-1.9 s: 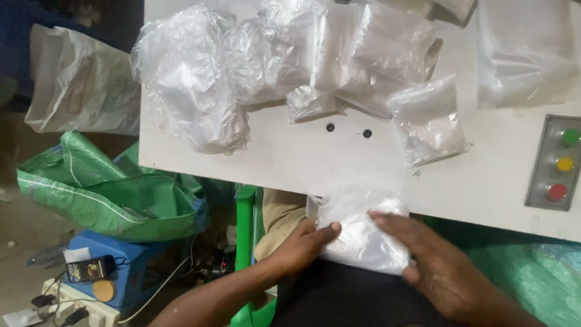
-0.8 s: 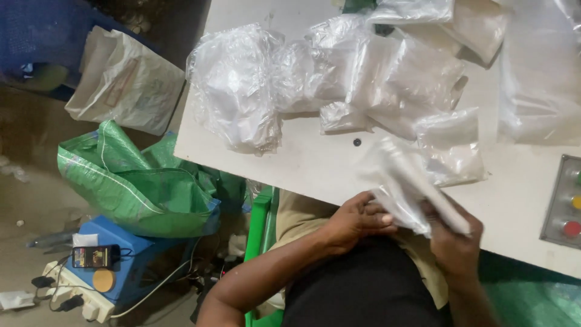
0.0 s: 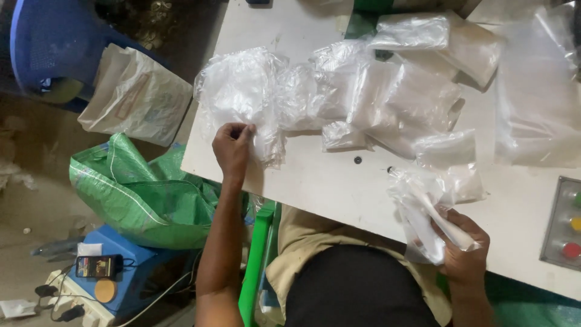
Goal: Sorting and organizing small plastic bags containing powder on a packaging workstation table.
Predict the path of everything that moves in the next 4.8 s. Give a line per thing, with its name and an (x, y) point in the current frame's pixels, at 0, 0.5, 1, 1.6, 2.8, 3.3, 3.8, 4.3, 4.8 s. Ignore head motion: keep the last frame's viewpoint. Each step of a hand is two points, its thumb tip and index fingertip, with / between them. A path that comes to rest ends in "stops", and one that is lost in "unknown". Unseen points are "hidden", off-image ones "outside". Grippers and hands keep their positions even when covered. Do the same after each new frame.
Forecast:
stack of clear plastic bags: (428, 213) (522, 205) (411, 210) (418, 215) (432, 177) (371, 173) (388, 189) (374, 186) (376, 210)
small clear wrapper bag: (254, 132) (350, 195) (368, 194) (381, 208) (427, 193) (377, 181) (397, 190) (374, 186) (378, 202)
left hand: (253, 126)/(249, 128) (358, 169)/(355, 178) (350, 184)/(352, 184) (369, 201)/(365, 207) (427, 219)/(428, 218) (393, 230)/(401, 215) (356, 189)/(361, 168) (361, 199)/(362, 171) (366, 193)/(370, 182)
right hand: (429, 228)/(441, 212) (507, 216)/(522, 212) (406, 243)/(409, 205) (427, 224)/(424, 212) (418, 215)/(415, 219) (402, 187)/(382, 189) (357, 184)/(355, 151) (366, 198)/(391, 163) (391, 197)/(390, 189)

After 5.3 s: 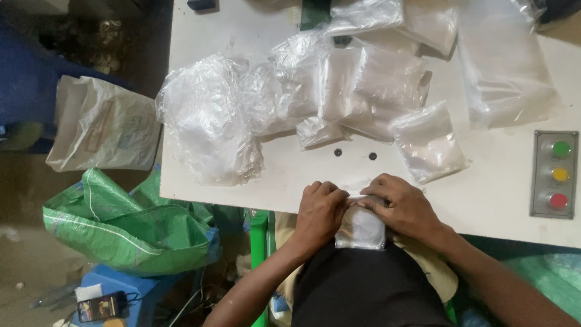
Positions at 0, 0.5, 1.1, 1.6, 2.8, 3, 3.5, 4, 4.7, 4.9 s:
stack of clear plastic bags: (360, 223) (360, 228) (354, 235) (322, 183) (390, 209) (386, 155) (368, 84) stops
stack of clear plastic bags: (504, 68) (504, 68) (504, 68) (504, 68) (504, 68) (504, 68) (504, 68) (487, 54) (391, 160) (384, 202)
small clear wrapper bag: (360, 218) (360, 223) (353, 232) (319, 183) (389, 208) (386, 154) hidden hidden hidden hidden
left hand: (351, 200)/(347, 197) (349, 203)/(345, 202) (346, 219)/(340, 223) (315, 197)/(311, 193) (386, 192)/(383, 196) (332, 159)/(341, 147) (340, 182)/(341, 177) (340, 182)/(341, 178) (405, 178)/(387, 166) (363, 191)/(368, 188)
right hand: (359, 201)/(362, 192) (360, 205)/(362, 197) (375, 220)/(370, 218) outside (391, 201)/(391, 163) (396, 163)/(408, 146) (497, 56)/(480, 30) (471, 54)/(520, 39) (395, 158)/(386, 152) (381, 201)/(372, 191)

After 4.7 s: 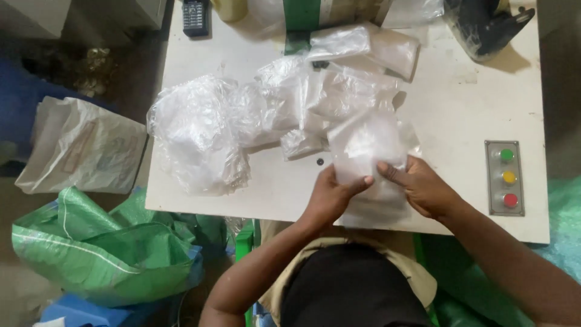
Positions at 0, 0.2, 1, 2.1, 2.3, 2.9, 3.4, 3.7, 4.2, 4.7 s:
stack of clear plastic bags: (370, 163) (365, 198) (340, 181) (361, 199) (420, 172) (364, 195) (382, 202) (360, 198) (347, 169) (325, 167)
small clear wrapper bag: hidden hidden hidden (214, 168) (306, 181) (338, 193) (349, 210) (347, 198) (327, 163) (322, 168)
left hand: (383, 176)/(368, 170) (348, 191)/(352, 186) (301, 185)/(286, 174) (203, 168)/(202, 169) (296, 177)/(305, 187) (317, 190)/(317, 190) (344, 202)/(325, 200) (333, 189)/(340, 180) (367, 194)/(368, 193) (369, 215)/(372, 211)
right hand: (374, 164)/(366, 160) (363, 200)/(355, 191) (350, 204)/(337, 185) (367, 203)/(364, 186) (420, 175)/(426, 163) (383, 211)/(368, 184) (390, 208)/(378, 193) (355, 210)/(348, 190) (355, 191)/(356, 190) (356, 193)/(349, 192)

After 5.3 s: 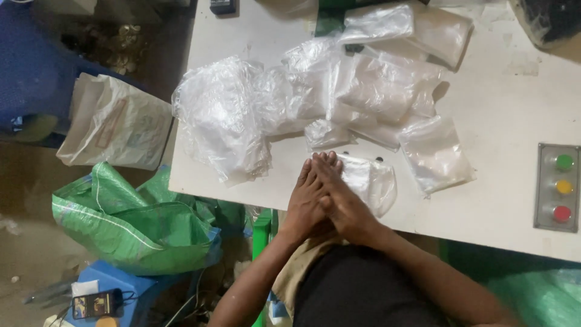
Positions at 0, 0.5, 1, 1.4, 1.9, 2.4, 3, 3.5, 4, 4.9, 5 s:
stack of clear plastic bags: (363, 183) (355, 187) (365, 213) (375, 231) (375, 234) (336, 181) (334, 169) (388, 162) (424, 184) (370, 73) (378, 73)
small clear wrapper bag: (370, 183) (355, 182) (365, 209) (375, 229) (375, 232) (337, 181) (336, 168) (387, 162) (424, 184) hidden hidden
left hand: (338, 190)/(342, 162) (361, 215)/(342, 190) (360, 194)/(360, 186) (362, 211)/(360, 203) (367, 212)/(360, 200) (325, 196)/(323, 196) (325, 182)/(323, 184) (394, 182)/(393, 192) (407, 198)/(404, 197) (297, 46)/(276, 53) (278, 15)/(273, 45)
right hand: (319, 202)/(313, 162) (369, 198)/(371, 171) (374, 191)/(370, 187) (376, 209)/(379, 204) (377, 210)/(381, 214) outside outside (458, 168)/(455, 122) (413, 191)/(448, 140) (400, 97)/(406, 65) (454, 41)/(470, 20)

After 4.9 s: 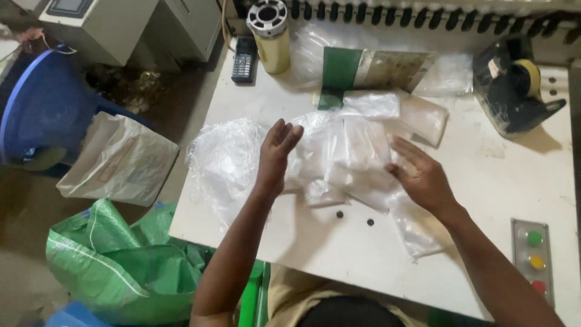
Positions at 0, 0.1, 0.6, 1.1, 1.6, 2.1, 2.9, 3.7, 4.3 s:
stack of clear plastic bags: (313, 55) (313, 55) (340, 47) (303, 42) (337, 205) (377, 255) (364, 247) (354, 248) (372, 256)
stack of clear plastic bags: (445, 74) (445, 74) (431, 66) (455, 88) (476, 158) stops
left hand: (300, 126)/(281, 123) (286, 98)/(280, 117) (327, 16)/(316, 50) (304, 62)/(287, 52) (319, 203)/(315, 189) (382, 260)/(362, 231) (336, 255)/(334, 229) (356, 255)/(343, 240) (248, 204)/(242, 203)
right hand: (385, 169)/(390, 144) (428, 130)/(441, 114) (420, 77)/(447, 78) (465, 106)/(483, 100) (433, 222)/(433, 179) (381, 243)/(384, 229) (385, 282)/(407, 243) (354, 255)/(357, 245) (375, 264)/(375, 245)

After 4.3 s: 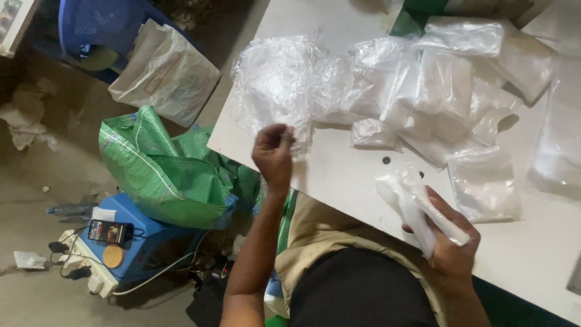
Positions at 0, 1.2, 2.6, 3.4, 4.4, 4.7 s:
stack of clear plastic bags: (419, 207) (433, 220) (425, 187) (409, 172) (389, 183) (395, 205)
small clear wrapper bag: (289, 132) (400, 195) (402, 169) (409, 172) (389, 183) (398, 197)
left hand: (292, 129)/(286, 127) (397, 178)/(389, 185) (438, 209)/(438, 211) (443, 240)/(450, 234) (374, 194)/(385, 166) (375, 227)/(377, 207)
right hand: (418, 217)/(423, 198) (429, 246)/(428, 213) (429, 204)/(436, 192) (428, 202)/(416, 201) (363, 197)/(387, 158) (393, 227)/(380, 205)

